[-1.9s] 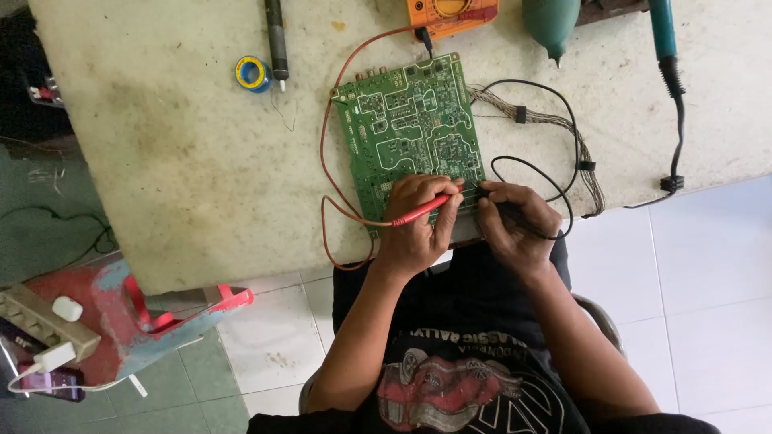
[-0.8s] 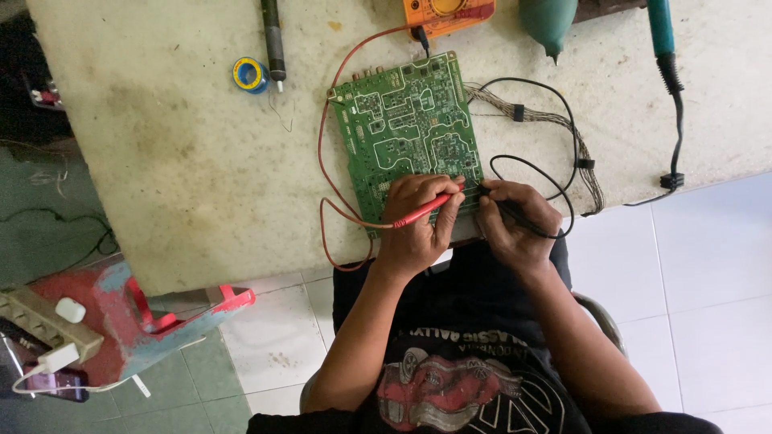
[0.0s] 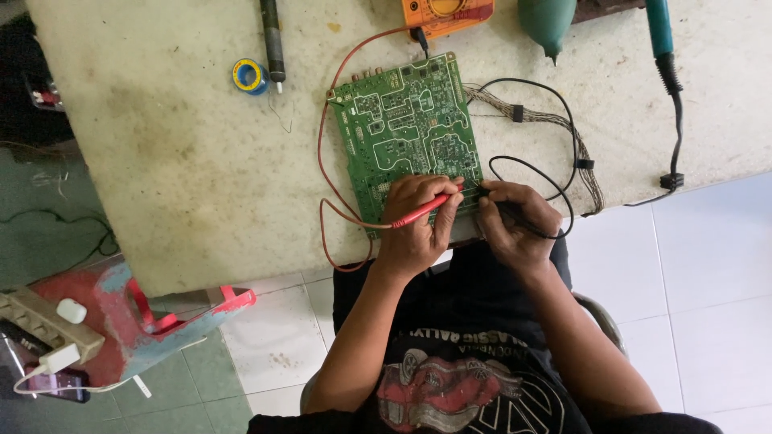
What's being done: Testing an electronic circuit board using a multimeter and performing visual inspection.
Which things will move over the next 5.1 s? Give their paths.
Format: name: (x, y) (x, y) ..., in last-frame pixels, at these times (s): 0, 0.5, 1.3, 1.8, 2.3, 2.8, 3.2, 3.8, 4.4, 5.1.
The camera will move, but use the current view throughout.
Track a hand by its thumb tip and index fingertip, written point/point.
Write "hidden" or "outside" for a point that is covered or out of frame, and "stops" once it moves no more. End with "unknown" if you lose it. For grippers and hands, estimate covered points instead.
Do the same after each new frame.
green circuit board with attached cables: (408, 145) (408, 145) (408, 145) (408, 145) (398, 122) (374, 34) (367, 45) (371, 46) (373, 39) (373, 38)
red multimeter probe: (423, 210) (424, 209) (349, 211) (260, 94) stops
black multimeter probe: (508, 209) (507, 208) (514, 175) (528, 132) (528, 132) (528, 132) (528, 132) hidden hidden hidden
left hand: (460, 196)/(456, 191) (462, 194)/(457, 191) (389, 210)/(389, 194) (343, 196)/(316, 164) (333, 165)/(313, 132) (322, 69)/(308, 51) (317, 82)/(298, 60) (309, 79)/(296, 60) (321, 80)/(299, 52) (332, 96)/(298, 55)
right hand: (481, 200)/(490, 198) (480, 199)/(489, 197) (529, 195)/(530, 147) (493, 174)/(489, 158) (472, 138)/(474, 107) (442, 48)/(438, 22) (488, 212)/(486, 221) (395, 29)/(423, 42) (423, 75)/(431, 36) (429, 72)/(433, 42)

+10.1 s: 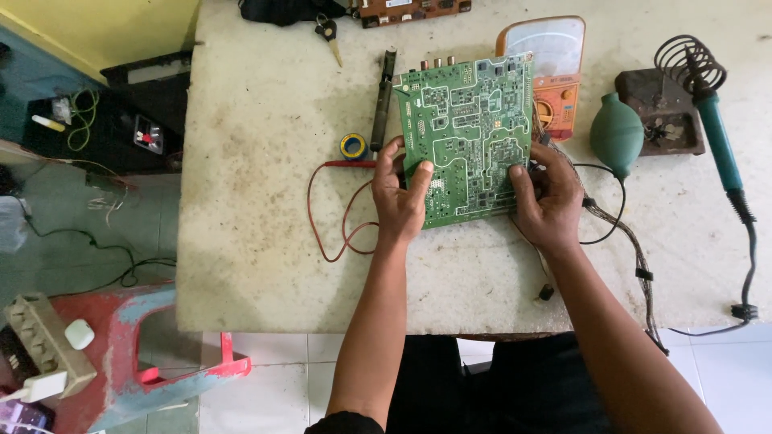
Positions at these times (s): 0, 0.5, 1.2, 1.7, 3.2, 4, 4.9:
green circuit board with attached cables: (467, 140) (468, 143) (539, 194) (505, 253) (474, 143) stops
left hand: (429, 167)/(411, 143) (436, 172)/(412, 144) (503, 204)/(442, 199) (431, 243)/(439, 273) (459, 176)/(450, 184) (443, 184)/(434, 193) (460, 187)/(448, 182)
right hand: (520, 167)/(524, 148) (520, 171)/(524, 149) (569, 189)/(589, 180) (634, 265)/(558, 240) (515, 197)/(539, 162) stops

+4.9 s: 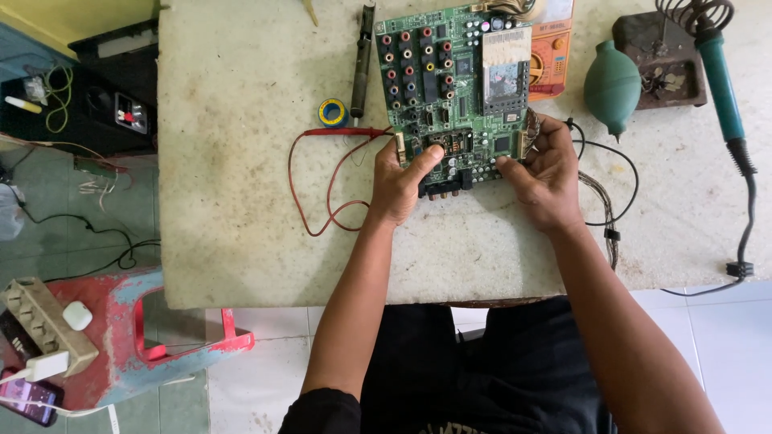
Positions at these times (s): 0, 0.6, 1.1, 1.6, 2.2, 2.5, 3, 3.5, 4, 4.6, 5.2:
left hand: (441, 149)/(430, 144) (422, 141)/(419, 153) (433, 143)/(426, 153) (433, 144)/(426, 152) (439, 145)/(431, 145) (441, 145)/(433, 143) (439, 144)/(433, 141) (441, 144)/(431, 142) (445, 147)/(434, 150) (431, 138)/(426, 157) (432, 138)/(429, 158)
right hand: (502, 159)/(527, 120) (502, 158)/(528, 121) (501, 158)/(527, 122) (501, 158)/(526, 118) (500, 159)/(527, 119) (500, 159)/(527, 118) (499, 159)/(526, 118) (501, 158)/(526, 118) (499, 158)/(526, 118) (484, 179)/(485, 138) (484, 181)/(485, 145)

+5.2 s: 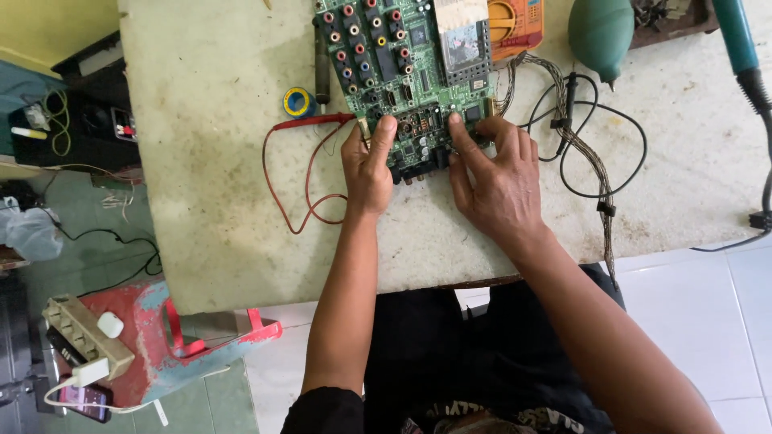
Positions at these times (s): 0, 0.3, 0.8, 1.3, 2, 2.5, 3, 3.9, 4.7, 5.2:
green circuit board with attached cables: (410, 77) (410, 74) (394, 5) (417, 39) (419, 50) (421, 53) (415, 61) (409, 44) (411, 62) (410, 66)
left hand: (390, 118)/(394, 140) (387, 126)/(386, 114) (354, 87)/(365, 101) (324, 79)/(326, 48) (330, 99)/(327, 76) (333, 103)/(330, 77) (329, 95)/(328, 59) (405, 54)/(291, 34) (324, 76)/(288, 27) (330, 94)/(293, 45)
right hand: (459, 156)/(453, 117) (458, 155)/(459, 120) (486, 20)/outside (506, 34)/(499, 16) (495, 50)/(491, 30) (497, 53)/(494, 37) (496, 47)/(490, 48) (469, 57)/(470, 40) (485, 57)/(478, 35) (484, 56)/(476, 34)

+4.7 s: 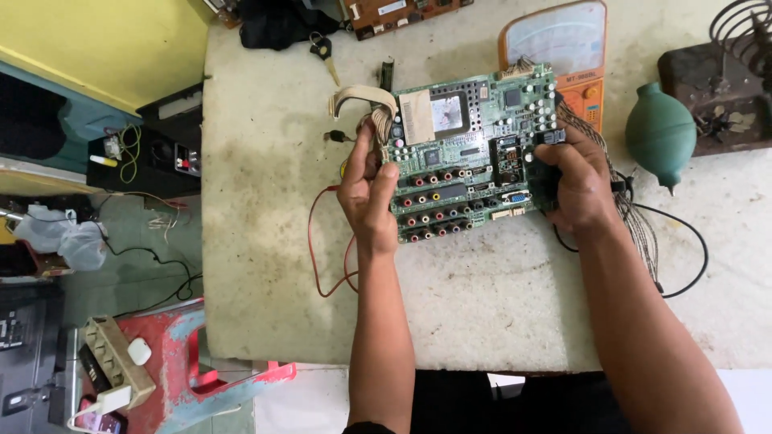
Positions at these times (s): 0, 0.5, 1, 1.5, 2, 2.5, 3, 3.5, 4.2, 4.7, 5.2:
left hand: (391, 167)/(363, 120) (392, 179)/(364, 133) (393, 180)/(364, 134) (398, 182)/(368, 141) (428, 168)/(361, 140) (415, 170)/(361, 142) (396, 181)/(363, 143) stops

